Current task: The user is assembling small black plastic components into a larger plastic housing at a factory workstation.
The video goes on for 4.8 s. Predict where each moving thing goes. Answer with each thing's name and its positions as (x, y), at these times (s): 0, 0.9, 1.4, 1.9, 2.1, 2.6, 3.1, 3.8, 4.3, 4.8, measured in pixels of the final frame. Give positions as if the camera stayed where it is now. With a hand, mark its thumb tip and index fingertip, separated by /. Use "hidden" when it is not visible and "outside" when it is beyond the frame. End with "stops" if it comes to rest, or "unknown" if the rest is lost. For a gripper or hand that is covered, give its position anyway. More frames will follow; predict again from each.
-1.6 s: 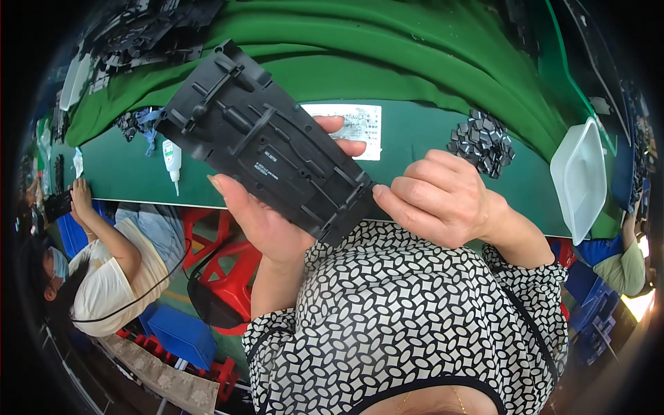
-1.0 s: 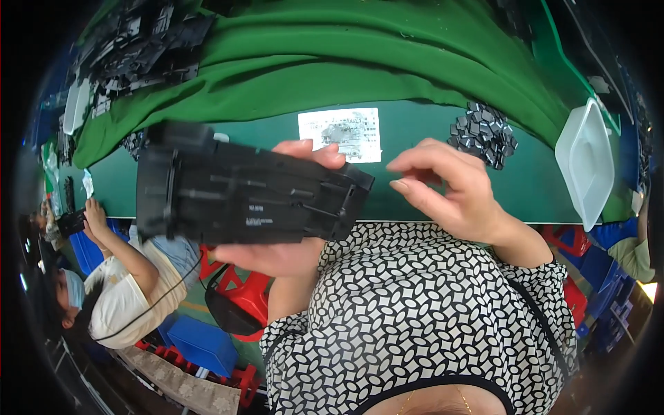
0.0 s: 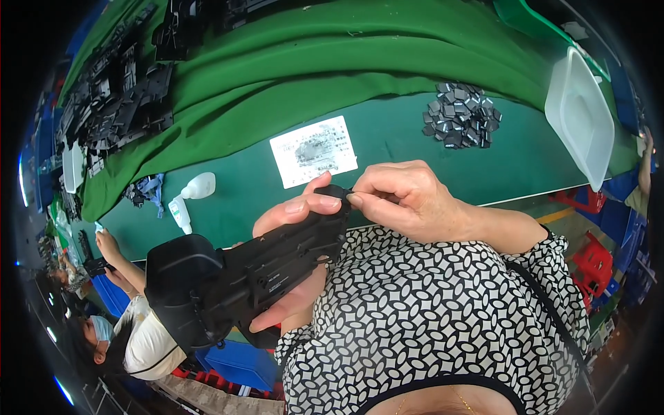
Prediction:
black plastic toy car chassis: (254, 272) (263, 262) (242, 210) (259, 204) (267, 192) (256, 199) (241, 221) (241, 218) (242, 218) (250, 199)
small black plastic piece: hidden hidden hidden hidden (459, 92) (428, 104) (346, 141) (327, 147) (318, 144) (334, 131)
left hand: (250, 341)/(288, 210) (250, 336)/(291, 203) (198, 252)/(227, 166) (212, 240)/(231, 165) (216, 225)/(245, 152) (209, 235)/(231, 163) (210, 261)/(227, 190) (214, 256)/(240, 184) (214, 256)/(242, 184) (210, 228)/(252, 162)
right hand: (358, 203)/(363, 206) (362, 199)/(368, 202) (461, 125)/(459, 117) (459, 107)/(458, 95) (471, 99)/(470, 92) (438, 101)/(425, 95) (357, 140)/(353, 133) (349, 150)/(338, 143) (335, 146)/(332, 139) (342, 123)/(350, 127)

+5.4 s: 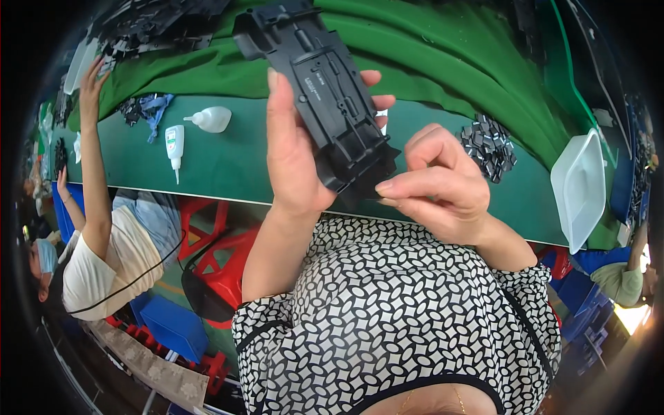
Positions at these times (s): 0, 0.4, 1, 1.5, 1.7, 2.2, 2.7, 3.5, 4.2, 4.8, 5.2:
black plastic toy car chassis: (324, 95) (339, 93) (353, 92) (331, 90) (322, 89) (311, 87) (275, 84) (255, 78) (213, 70) (189, 66) (118, 18)
small black plastic piece: (373, 194) (363, 195) (366, 198) (344, 195) (343, 194) (351, 191) (334, 184) (349, 186) (351, 183) hidden hidden
left hand: (263, 81)/(347, 60) (282, 74)/(368, 65) (285, 75)/(379, 67) unknown
right hand: (391, 200)/(386, 188) (386, 205)/(377, 195) (393, 205)/(383, 196) (373, 202)/(360, 195) (373, 200)/(356, 194) (382, 198)/(372, 183) (352, 189)/(353, 202) (358, 185)/(359, 194) (355, 177)/(360, 191) (381, 186)/(379, 196) (372, 187)/(364, 193)

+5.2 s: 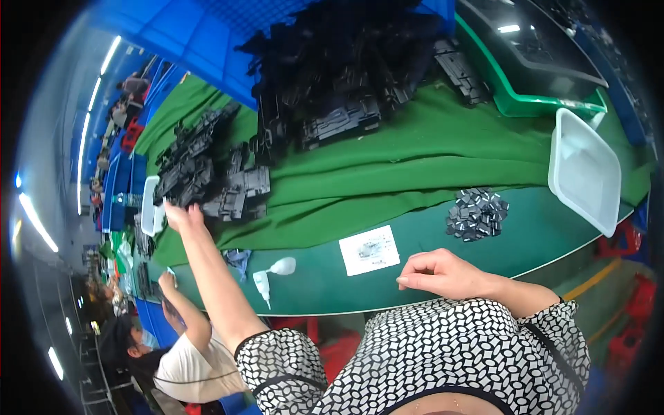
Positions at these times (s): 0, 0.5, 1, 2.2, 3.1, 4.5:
black plastic toy car chassis: (270, 127) (270, 127) (243, 122) (352, 229) (354, 263) (329, 291)
small black plastic piece: hidden hidden hidden hidden (478, 205) (435, 266)
left hand: (164, 200)/(176, 194) (255, 138)/(246, 128) (237, 144)/(236, 136) (342, 277)/(345, 257) (309, 276)/(343, 237) (294, 307)/(332, 271)
right hand: (405, 284)/(404, 289) (405, 285)/(403, 290) (411, 283)/(409, 289) (405, 263)/(395, 255) (486, 208)/(487, 200) (442, 268)/(438, 262)

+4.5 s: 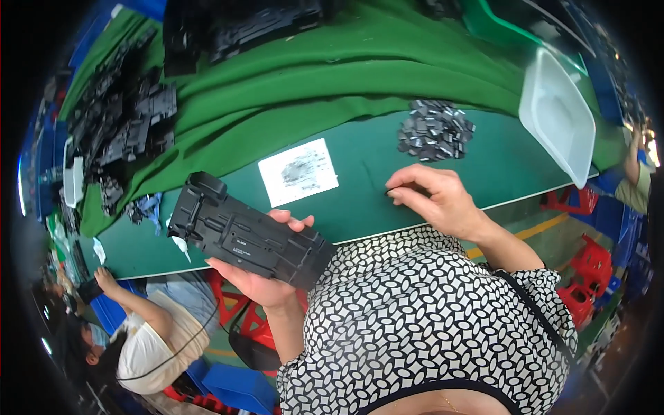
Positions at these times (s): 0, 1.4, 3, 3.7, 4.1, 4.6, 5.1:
black plastic toy car chassis: (249, 234) (296, 279) (282, 208) (288, 212) (284, 208) (264, 194) (260, 193)
left hand: (208, 265)/(250, 206) (268, 315)/(307, 253) (277, 222)/(305, 214) (277, 220)/(304, 217) (290, 204)/(310, 207) (275, 200)/(276, 197) (264, 185)/(267, 197)
right hand: (398, 194)/(393, 186) (402, 170)/(395, 162) (450, 152)/(449, 150) (443, 171)/(442, 167) (483, 178)/(484, 175) (507, 165)/(509, 166) (496, 152)/(505, 153)

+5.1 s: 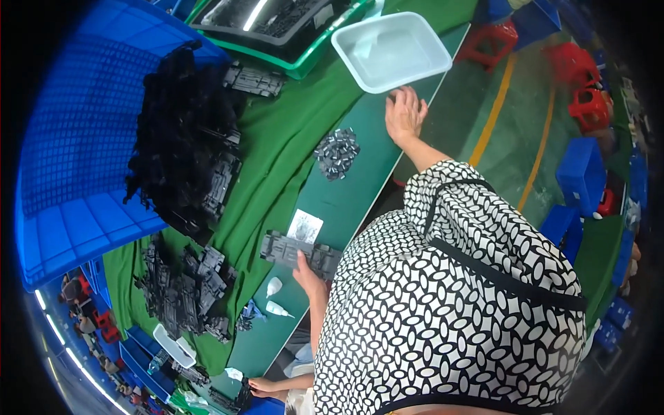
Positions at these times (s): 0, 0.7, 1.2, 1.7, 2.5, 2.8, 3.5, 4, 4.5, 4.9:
black plastic toy car chassis: (299, 255) (300, 253) (301, 252) (304, 252) (297, 258) (297, 266) (279, 310) (261, 350) (276, 311) (282, 305)
small black plastic piece: hidden hidden hidden hidden hidden hidden hidden (416, 116) (298, 278) (296, 287)
left hand: (297, 251)/(304, 253) (295, 249)/(299, 244) (299, 249)/(304, 247) (301, 247)/(306, 245) (294, 257)/(299, 251) (298, 266)/(300, 259) (276, 315)/(279, 308) (265, 353)/(266, 356) (270, 318)/(281, 304) (276, 310)/(284, 289)

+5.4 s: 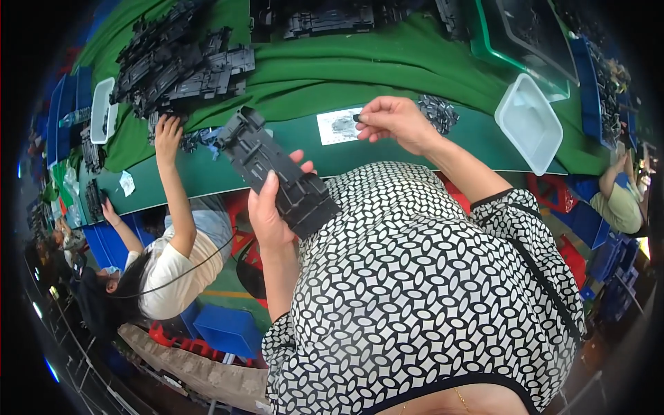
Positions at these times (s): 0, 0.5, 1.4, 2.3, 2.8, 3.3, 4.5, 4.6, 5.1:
black plastic toy car chassis: (278, 172) (272, 181) (272, 178) (253, 156) (252, 153) (250, 152) (248, 194) (250, 194) (270, 180)
small black plastic piece: (357, 118) (344, 118) (349, 119) (330, 171) (329, 174) (327, 174) hidden hidden hidden
left hand: (271, 172)/(282, 153) (238, 189)/(270, 156) (240, 186)/(272, 152) (213, 176)/(265, 128) (214, 174)/(263, 126) (215, 177)/(270, 128) (214, 217)/(237, 166) (218, 218)/(241, 169) (236, 198)/(264, 154)
right hand: (364, 117)/(361, 118) (351, 121)/(349, 116) (355, 118)/(356, 118) (355, 170)/(344, 162) (359, 180)/(343, 172) (356, 181)/(338, 174) (398, 114)/(396, 110) (414, 111)/(412, 107) (418, 115)/(417, 107)

